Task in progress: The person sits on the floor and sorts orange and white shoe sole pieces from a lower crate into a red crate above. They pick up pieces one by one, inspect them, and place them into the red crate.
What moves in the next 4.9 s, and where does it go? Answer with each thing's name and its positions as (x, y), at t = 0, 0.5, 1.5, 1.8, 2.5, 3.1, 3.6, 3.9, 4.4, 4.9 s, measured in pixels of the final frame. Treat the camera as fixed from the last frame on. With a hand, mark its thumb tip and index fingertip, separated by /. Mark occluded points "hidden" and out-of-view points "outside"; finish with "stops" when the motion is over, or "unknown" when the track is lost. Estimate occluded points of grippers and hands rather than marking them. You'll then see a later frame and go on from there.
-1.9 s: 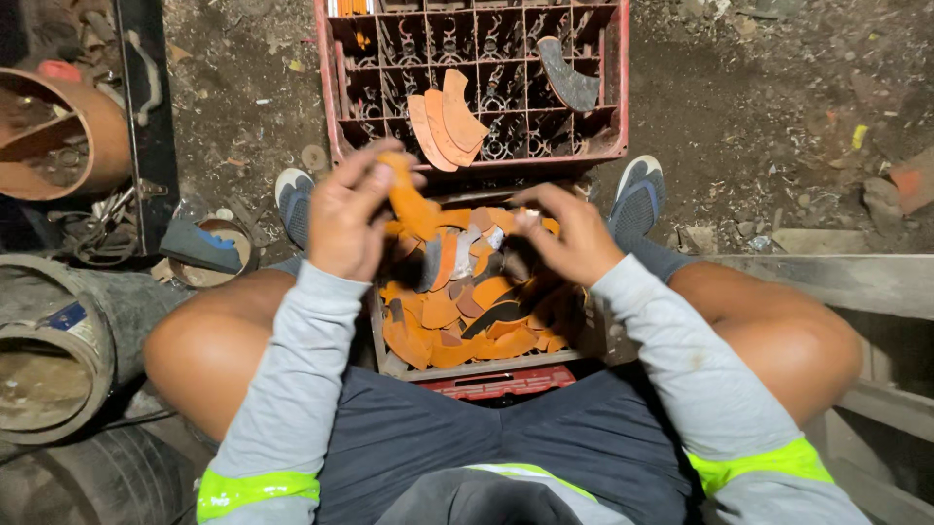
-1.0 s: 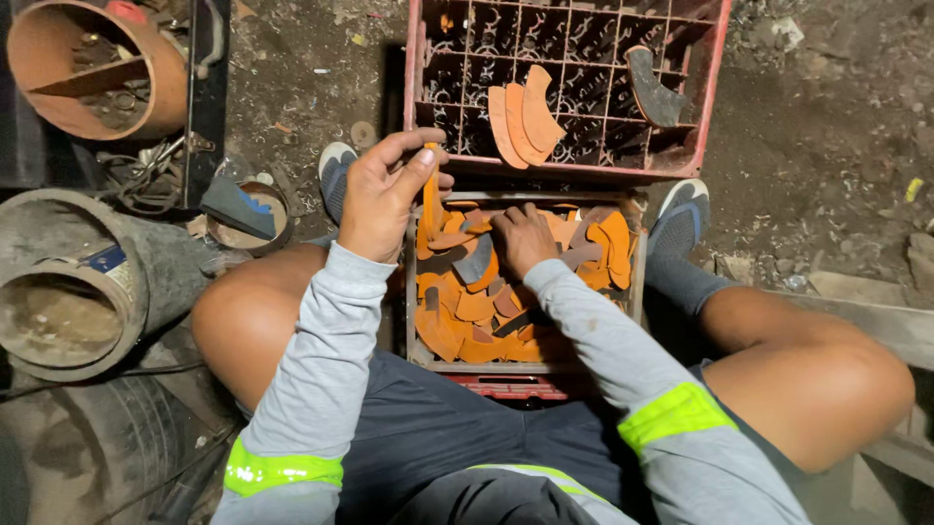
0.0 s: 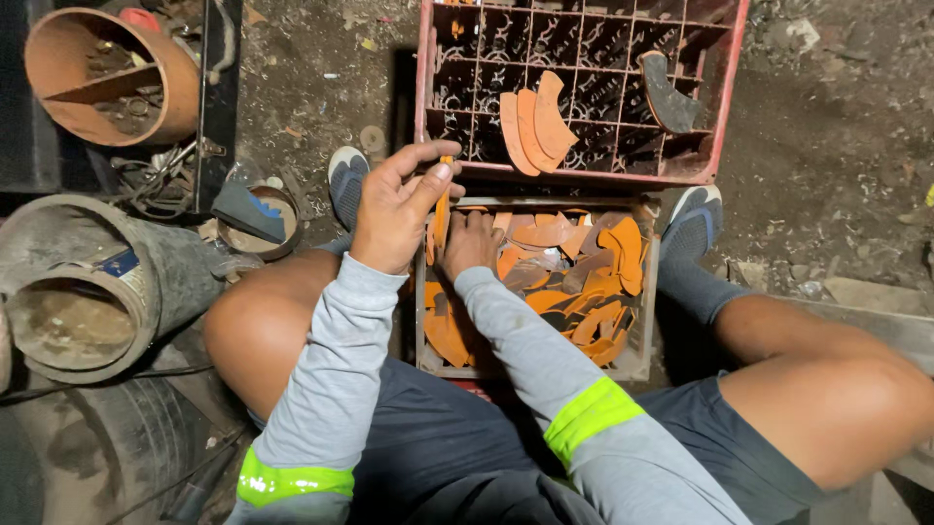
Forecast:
small stack of curved orange sole pieces: (441, 209) (454, 214) (511, 274) (524, 270) (523, 240) (534, 238) (532, 244) (521, 246) (522, 243) (489, 227)
curved orange sole piece: hidden (497, 273) (562, 264) (577, 241) (533, 240) (541, 237) stops
left hand: (446, 170)/(452, 149) (461, 172)/(470, 154) (536, 238)/(548, 226) (535, 230)/(548, 222) (510, 208)/(520, 195) (523, 207)/(532, 190) (523, 206)/(533, 191) (510, 206)/(521, 195) (512, 202)/(521, 191) (484, 187)/(492, 172)
right hand: (439, 246)/(456, 218) (523, 274)/(515, 244) (563, 265)/(573, 248) (570, 238)/(581, 222) (532, 278)/(541, 216) (537, 280)/(544, 221) (542, 278)/(543, 224) (542, 279)/(541, 234) (550, 273)/(547, 242) (558, 265)/(559, 244)

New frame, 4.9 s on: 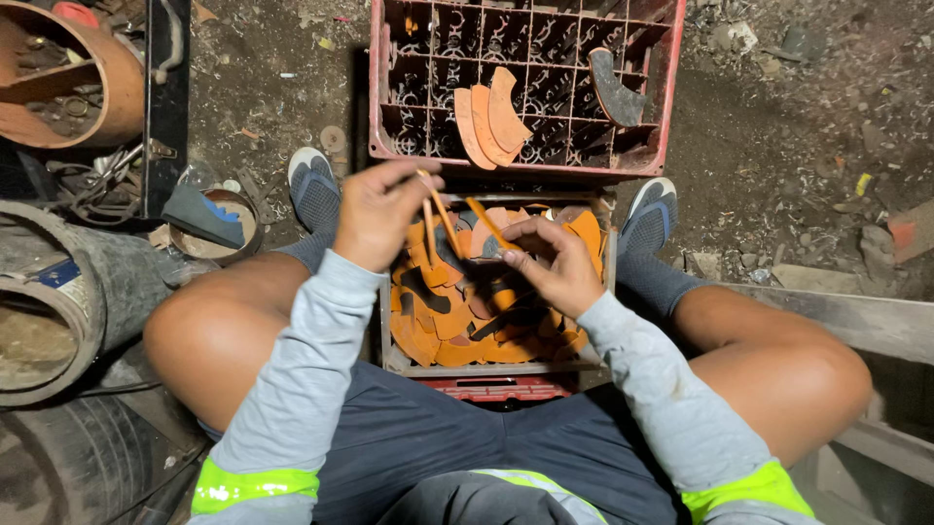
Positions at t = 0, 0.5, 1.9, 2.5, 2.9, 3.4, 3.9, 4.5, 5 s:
small stack of curved orange sole pieces: (436, 222) (404, 215) (442, 246) (476, 245) (482, 242) (484, 240) (483, 237) (480, 233) (462, 226)
curved orange sole piece with dark face: hidden hidden (488, 267) (490, 235) (488, 242) (491, 231) (492, 230) (485, 233) (468, 226)
left hand: (428, 182)/(437, 167) (404, 169)/(417, 156) (450, 207)/(461, 195) (477, 208)/(484, 192) (480, 207)/(490, 198) (481, 209)/(488, 190) (478, 211)/(488, 182) (475, 205)/(483, 178) (457, 196)/(466, 172)
right hand: (508, 257)/(508, 237) (475, 279)/(473, 259) (509, 264)/(503, 252) (481, 274)/(497, 254) (486, 281)/(501, 254) (496, 269)/(501, 245) (500, 271)/(500, 241) (489, 280)/(492, 233) (497, 276)/(494, 234)

